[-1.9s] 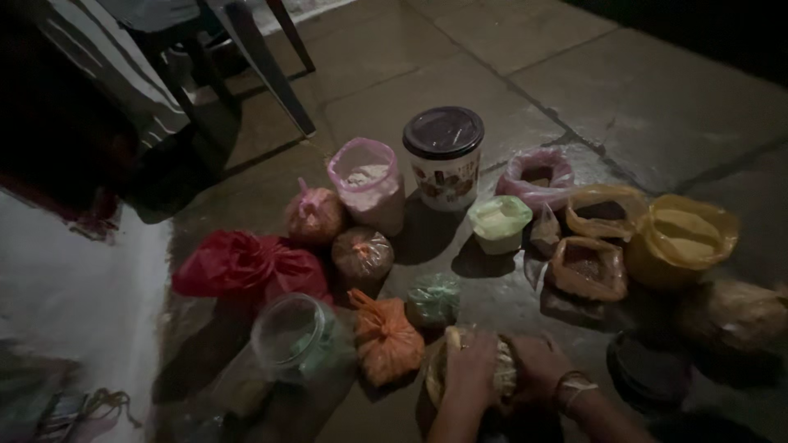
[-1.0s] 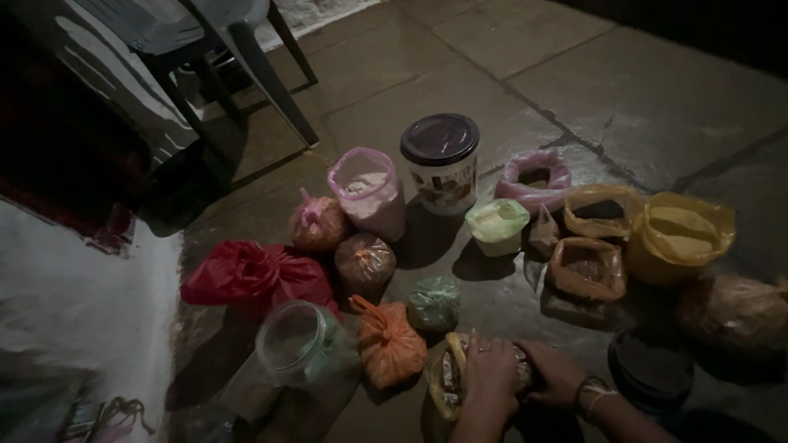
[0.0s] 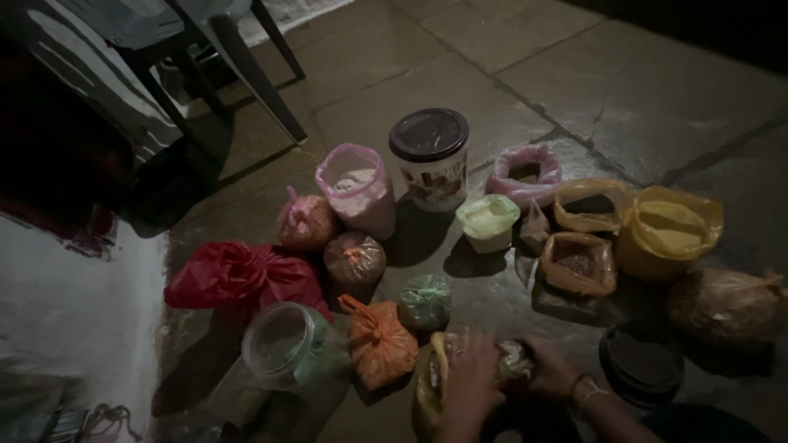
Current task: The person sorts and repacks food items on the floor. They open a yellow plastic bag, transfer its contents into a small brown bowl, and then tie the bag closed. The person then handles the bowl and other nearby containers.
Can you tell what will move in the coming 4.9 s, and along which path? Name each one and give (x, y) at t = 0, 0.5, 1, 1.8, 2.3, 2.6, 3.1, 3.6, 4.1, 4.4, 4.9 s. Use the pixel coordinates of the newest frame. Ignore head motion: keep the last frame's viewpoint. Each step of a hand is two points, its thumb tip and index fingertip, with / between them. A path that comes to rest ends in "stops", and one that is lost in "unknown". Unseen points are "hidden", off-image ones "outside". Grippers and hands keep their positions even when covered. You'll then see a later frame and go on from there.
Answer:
thin yellow plastic bag of mixed dry food pieces: (475, 369) (482, 363) (482, 368) (483, 380) (475, 336) (481, 349) (491, 341) (484, 348) (483, 346) (480, 350) (485, 343)
left hand: (500, 398)/(493, 341) (497, 386)/(490, 330) (501, 395)/(491, 335) (448, 366)/(437, 371) (440, 357)/(447, 368) (437, 342)/(434, 343) (504, 346)/(505, 304) (503, 357)/(504, 319) (501, 341)/(499, 316) (501, 335)/(500, 327) (502, 333)/(510, 292)
right hand: (511, 386)/(510, 344) (515, 381)/(506, 332) (510, 385)/(506, 342) (514, 396)/(504, 360) (519, 362)/(519, 319) (520, 360)/(523, 321) (523, 365)/(522, 315) (524, 370)/(517, 314) (520, 358)/(522, 311) (523, 350)/(522, 319) (518, 366)/(522, 309)

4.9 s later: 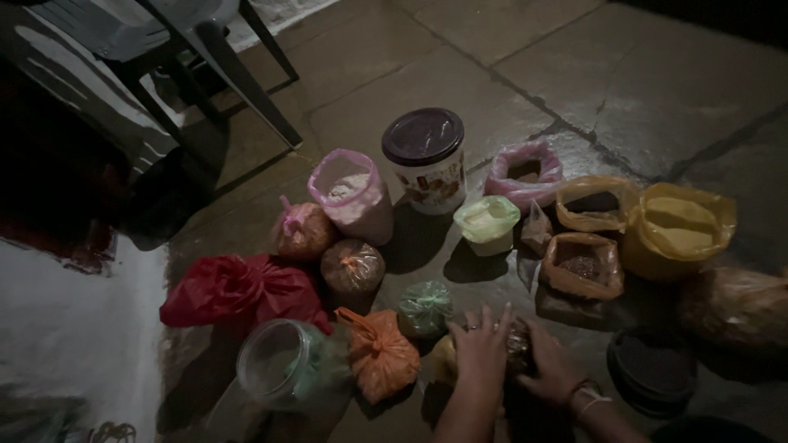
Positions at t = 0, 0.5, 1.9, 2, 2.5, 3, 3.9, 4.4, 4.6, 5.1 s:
thin yellow plastic bag of mixed dry food pieces: (483, 352) (484, 355) (498, 352) (496, 354) (484, 365) (485, 372) (492, 362) (485, 357) (490, 356) (491, 371)
left hand: (500, 342)/(507, 299) (510, 357)/(508, 302) (474, 331)/(458, 324) (480, 335)/(459, 316) (467, 373)/(459, 361) (472, 380)/(452, 368) (495, 360)/(454, 339) (483, 346)/(445, 339) (481, 342)/(449, 338) (448, 372)/(443, 379)
right hand: (518, 374)/(521, 315) (519, 351)/(523, 325) (519, 351)/(519, 328) (520, 354)/(517, 330) (512, 367)/(514, 338) (510, 365)/(511, 336) (504, 356)/(515, 320) (492, 341)/(513, 316) (493, 341)/(510, 319) (512, 346)/(536, 320)

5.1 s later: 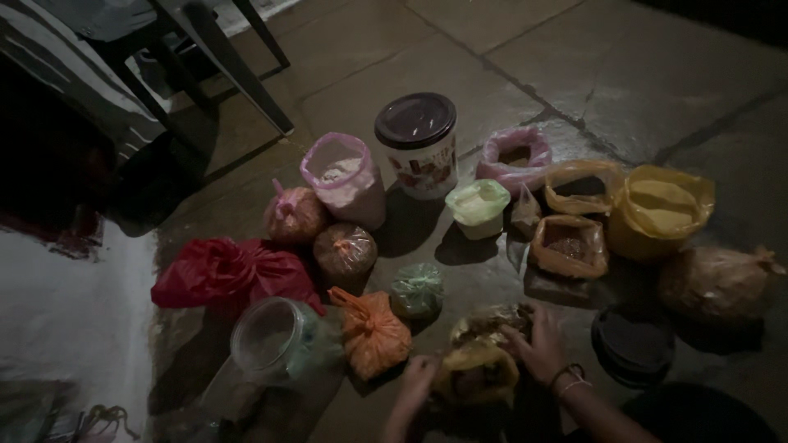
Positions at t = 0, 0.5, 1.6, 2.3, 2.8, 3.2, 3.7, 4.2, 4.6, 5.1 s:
thin yellow plastic bag of mixed dry food pieces: (483, 352) (471, 346) (455, 327) (470, 331) (460, 335) (489, 329) (497, 338) (504, 345) (497, 343) (490, 352)
left hand: (442, 353)/(436, 360) (423, 332)/(426, 337) (445, 321)/(436, 287) (451, 326)/(472, 284) (449, 360)/(430, 354) (499, 359)/(449, 312) (499, 352)/(468, 328) (472, 344)/(472, 334) (476, 347)/(473, 340) (457, 345)/(461, 332)
right hand: (504, 327)/(527, 302) (507, 346)/(515, 317) (494, 372)/(480, 350) (494, 355)/(499, 355) (499, 353)/(498, 329) (511, 363)/(511, 346) (521, 330)/(516, 312) (535, 305)/(520, 311) (521, 317)/(512, 313) (529, 320)/(516, 317)

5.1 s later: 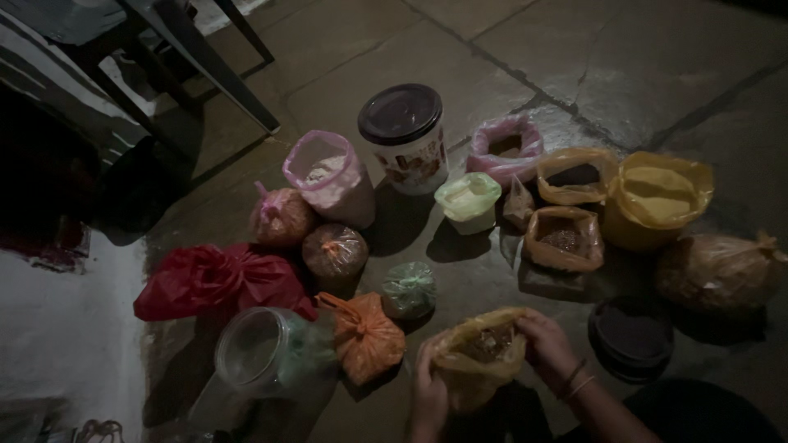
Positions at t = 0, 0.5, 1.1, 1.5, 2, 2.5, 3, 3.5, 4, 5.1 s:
thin yellow plastic bag of mixed dry food pieces: (480, 354) (493, 349) (478, 326) (483, 325) (474, 329) (462, 335) (481, 337) (483, 334) (475, 332) (480, 343)
left hand: (445, 350)/(449, 336) (457, 370)/(468, 353) (465, 356)/(437, 345) (489, 366)/(448, 345) (488, 375)/(445, 340) (481, 377)/(465, 343) (487, 393)/(465, 341) (475, 384)/(457, 347) (462, 371)/(428, 326) (469, 389)/(446, 329)
right hand: (519, 318)/(506, 316) (517, 311)/(511, 296) (521, 314)/(511, 297) (500, 342)/(508, 296) (506, 335)/(502, 299) (496, 347)/(490, 311) (489, 350)/(482, 319) (497, 334)/(499, 313) (506, 328)/(497, 323) (512, 344)/(508, 343)

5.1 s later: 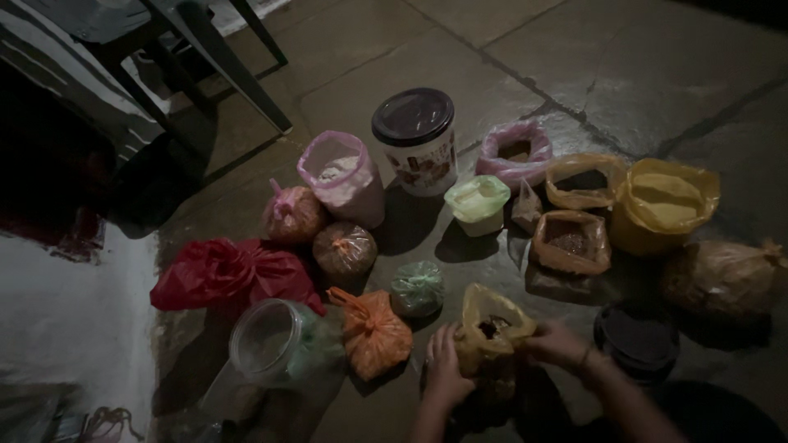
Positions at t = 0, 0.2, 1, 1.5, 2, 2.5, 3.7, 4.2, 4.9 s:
thin yellow plastic bag of mixed dry food pieces: (490, 340) (493, 340) (501, 328) (487, 319) (481, 313) (486, 304) (484, 348) (484, 354) (484, 327)
left hand: (479, 383)/(457, 324) (476, 388)/(458, 325) (473, 371)/(451, 322) (484, 381)/(437, 327) (488, 373)/(467, 347) (472, 359)/(460, 332) (488, 357)/(461, 325) (485, 364)/(473, 331) (491, 377)/(464, 325)
right hand: (522, 342)/(517, 341) (536, 312)/(525, 315) (567, 295)/(560, 281) (509, 383)/(502, 309) (501, 365)/(496, 308) (508, 349)/(508, 309) (517, 337)/(505, 326) (515, 338)/(504, 320) (543, 299)/(531, 296)

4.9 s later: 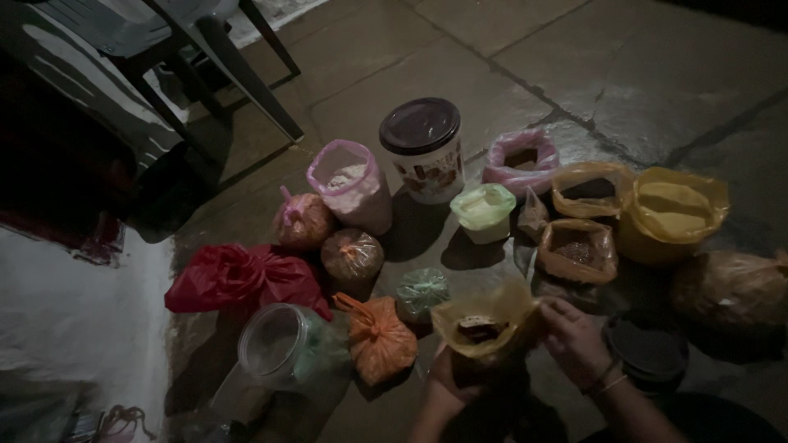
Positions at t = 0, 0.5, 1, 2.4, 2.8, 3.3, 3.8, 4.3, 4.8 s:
thin yellow plastic bag of mixed dry food pieces: (486, 332) (504, 326) (508, 335) (520, 340) (502, 345) (526, 308) (503, 312) (489, 314) (489, 316)
left hand: (493, 382)/(467, 330) (482, 306)/(469, 294) (489, 315)/(483, 294) (480, 315)/(486, 315) (461, 296)/(475, 288) (428, 285)/(430, 277) (482, 355)/(468, 313) (473, 362)/(468, 327) (479, 371)/(462, 322)
right hand: (547, 305)/(535, 302) (565, 299)/(552, 298) (532, 315)/(524, 314) (597, 302)/(579, 297) (554, 313)/(549, 313) (543, 353)/(537, 341) (529, 336)/(519, 316) (504, 342)/(498, 317) (517, 333)/(500, 320)

